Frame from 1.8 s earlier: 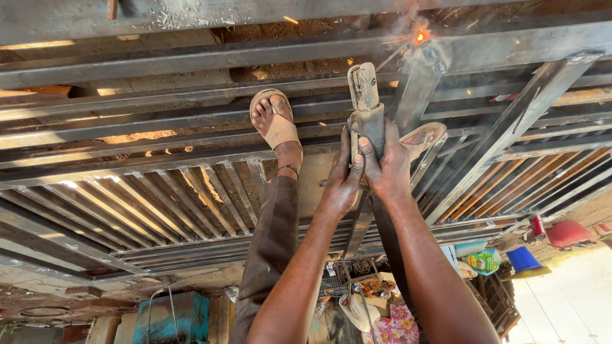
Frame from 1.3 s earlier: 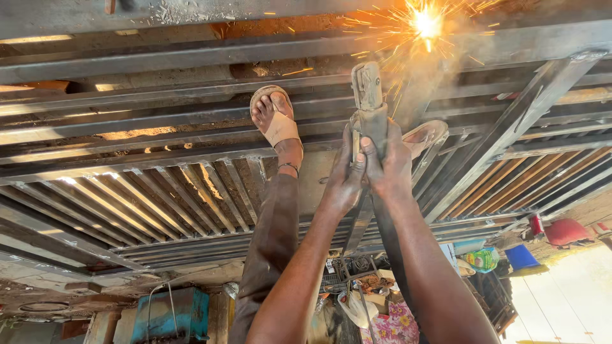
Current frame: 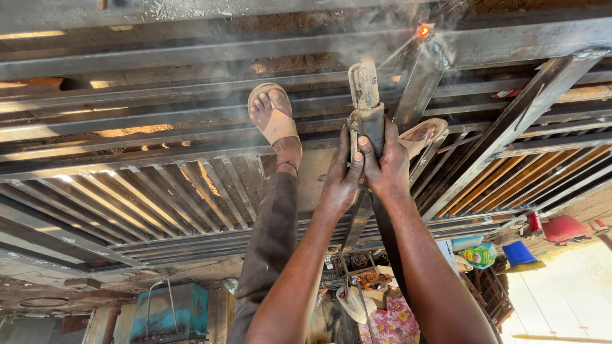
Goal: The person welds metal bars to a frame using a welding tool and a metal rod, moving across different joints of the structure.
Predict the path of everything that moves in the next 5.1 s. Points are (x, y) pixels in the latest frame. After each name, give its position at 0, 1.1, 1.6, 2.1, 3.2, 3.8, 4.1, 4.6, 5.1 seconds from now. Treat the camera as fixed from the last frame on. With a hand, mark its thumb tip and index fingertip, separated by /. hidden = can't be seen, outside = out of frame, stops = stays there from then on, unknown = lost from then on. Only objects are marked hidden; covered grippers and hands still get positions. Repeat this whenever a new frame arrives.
welding electrode holder: (367, 116) (411, 113) (378, 119) (386, 108) (381, 112) (382, 113) (380, 113) (382, 113) (417, 143)
left hand: (362, 151)/(343, 128) (386, 160)/(365, 125) (385, 160)/(357, 135) (389, 157)/(357, 127) (385, 159)/(355, 129) (384, 159)/(357, 128) (384, 159)/(354, 129) (384, 160)/(355, 131) (391, 162)/(384, 142)
right hand: (359, 138)/(379, 115) (404, 134)/(406, 113) (374, 142)/(395, 113) (377, 131)/(392, 112) (373, 135)/(391, 117) (373, 134)/(394, 114) (370, 135)/(390, 112) (373, 135)/(392, 112) (406, 163)/(429, 135)

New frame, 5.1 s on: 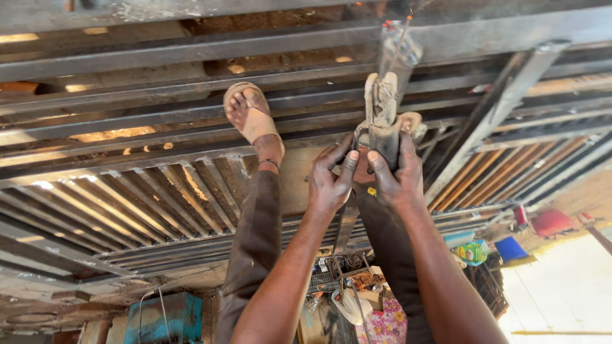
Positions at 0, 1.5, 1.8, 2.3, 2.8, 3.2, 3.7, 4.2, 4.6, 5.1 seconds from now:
welding electrode holder: (382, 134) (583, 202) (583, 197) (578, 188) (498, 180) (444, 170) (451, 164) (464, 135) (456, 126) (434, 125)
thin metal filler rod: hidden (494, 102) (505, 102) (517, 102) (354, 88) (345, 45) (359, 48) (356, 38) (354, 31) (361, 37)
left hand: (357, 154)/(352, 135) (491, 104)/(479, 103) (501, 94)/(496, 97) (508, 98)/(499, 83) (353, 89)/(343, 92) (337, 48)/(330, 40) (356, 52)/(356, 49) (389, 52)/(385, 52) (346, 28)/(335, 33) (353, 35)/(342, 38)
right hand: (371, 154)/(393, 127) (584, 202)/(577, 201) (580, 198)/(574, 195) (571, 192)/(572, 186) (482, 194)/(486, 175) (427, 189)/(439, 169) (433, 182)/(450, 161) (460, 152)/(460, 139) (446, 143)/(452, 117) (402, 149)/(426, 116)

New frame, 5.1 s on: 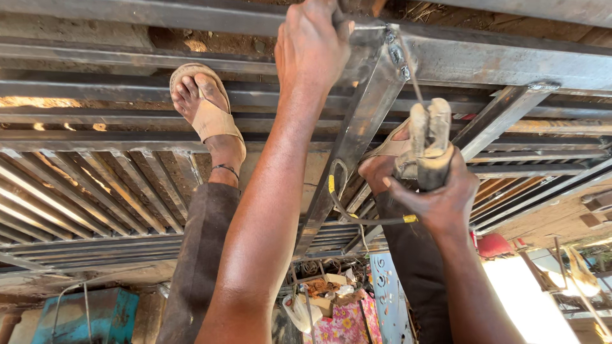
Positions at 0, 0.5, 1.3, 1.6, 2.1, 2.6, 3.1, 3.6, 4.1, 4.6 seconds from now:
welding electrode holder: (430, 156) (404, 145) (405, 160) (410, 156) (445, 150) (424, 142) (409, 140) (403, 141) stops
thin metal filler rod: (358, 28) (350, 26) (358, 27) (363, 37) (347, 51) (340, 53) (336, 59) stops
left hand: (348, 23)/(334, 24) (332, 20)/(322, 27) (330, 28)/(334, 29) (334, 40)/(341, 39) (323, 60)/(311, 61) (316, 71)/(310, 74) (319, 72)/(311, 79) (319, 75)/(308, 79) (320, 74)/(311, 77) (322, 76)/(314, 78)
right hand: (388, 179)/(422, 142) (363, 169)/(397, 138) (362, 181)/(393, 158) (370, 173)/(403, 153) (401, 172)/(448, 133) (382, 166)/(421, 133) (370, 163)/(412, 127) (365, 165)/(407, 127) (365, 162)/(407, 130) (365, 161)/(411, 125)

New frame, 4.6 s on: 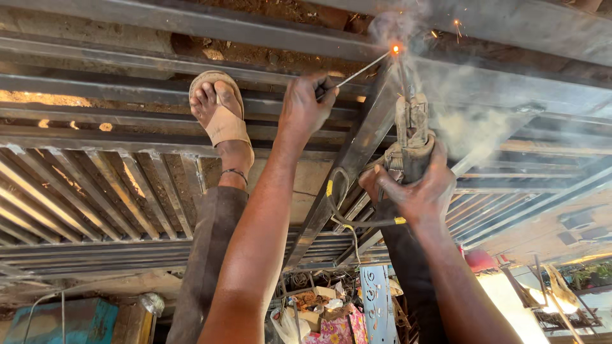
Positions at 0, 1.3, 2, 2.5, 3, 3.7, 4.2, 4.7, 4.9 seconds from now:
welding electrode holder: (413, 148) (406, 144) (406, 142) (407, 145) (403, 144) (399, 142) (397, 140) (449, 146) (447, 156)
thin metal filler rod: (354, 75) (353, 77) (354, 76) (354, 77) (355, 79) (327, 74) (325, 72) (348, 74) (352, 69)
left hand: (338, 89)/(330, 89) (335, 87)/(331, 76) (335, 91)/(327, 92) (337, 90)/(328, 94) (337, 93)/(330, 97) (311, 96)/(316, 110) (308, 97)/(313, 110) (326, 86)/(325, 78) (331, 81)/(328, 77)
right hand: (378, 168)/(422, 137) (372, 161)/(413, 130) (371, 163)/(412, 130) (372, 165)/(414, 132) (371, 164)/(409, 130) (368, 159)/(408, 126) (366, 159)/(406, 127) (398, 163)/(448, 139) (400, 172)/(446, 148)

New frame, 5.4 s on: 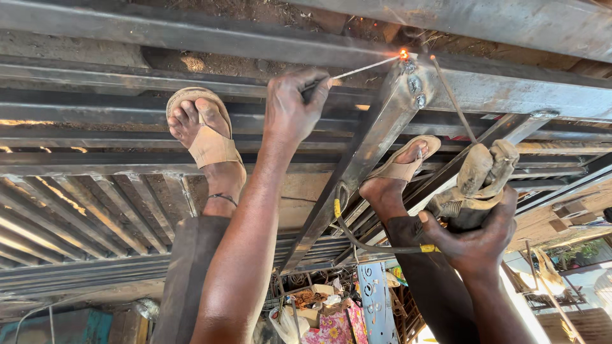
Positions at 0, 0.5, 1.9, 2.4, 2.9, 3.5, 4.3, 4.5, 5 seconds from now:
welding electrode holder: (476, 195) (471, 172) (452, 163) (451, 162) (449, 161) (443, 156) (476, 169) stops
thin metal filler rod: (353, 72) (357, 57) (350, 64) (345, 68) (321, 69) (334, 60) (355, 76) (357, 72) (361, 56)
left hand: (328, 81)/(326, 72) (332, 60)/(331, 51) (327, 70)/(326, 62) (328, 72)/(328, 63) (312, 75)/(313, 89) (309, 81)/(312, 94) (333, 86)/(331, 78) (333, 79)/(332, 74) (338, 58)/(339, 51)
right hand: (425, 215)/(489, 180) (419, 195)/(473, 162) (407, 189)/(457, 152) (403, 188)/(455, 150) (405, 186)/(451, 150) (401, 182)/(451, 144) (423, 198)/(470, 165) (421, 198)/(471, 159) (424, 196)/(471, 158)

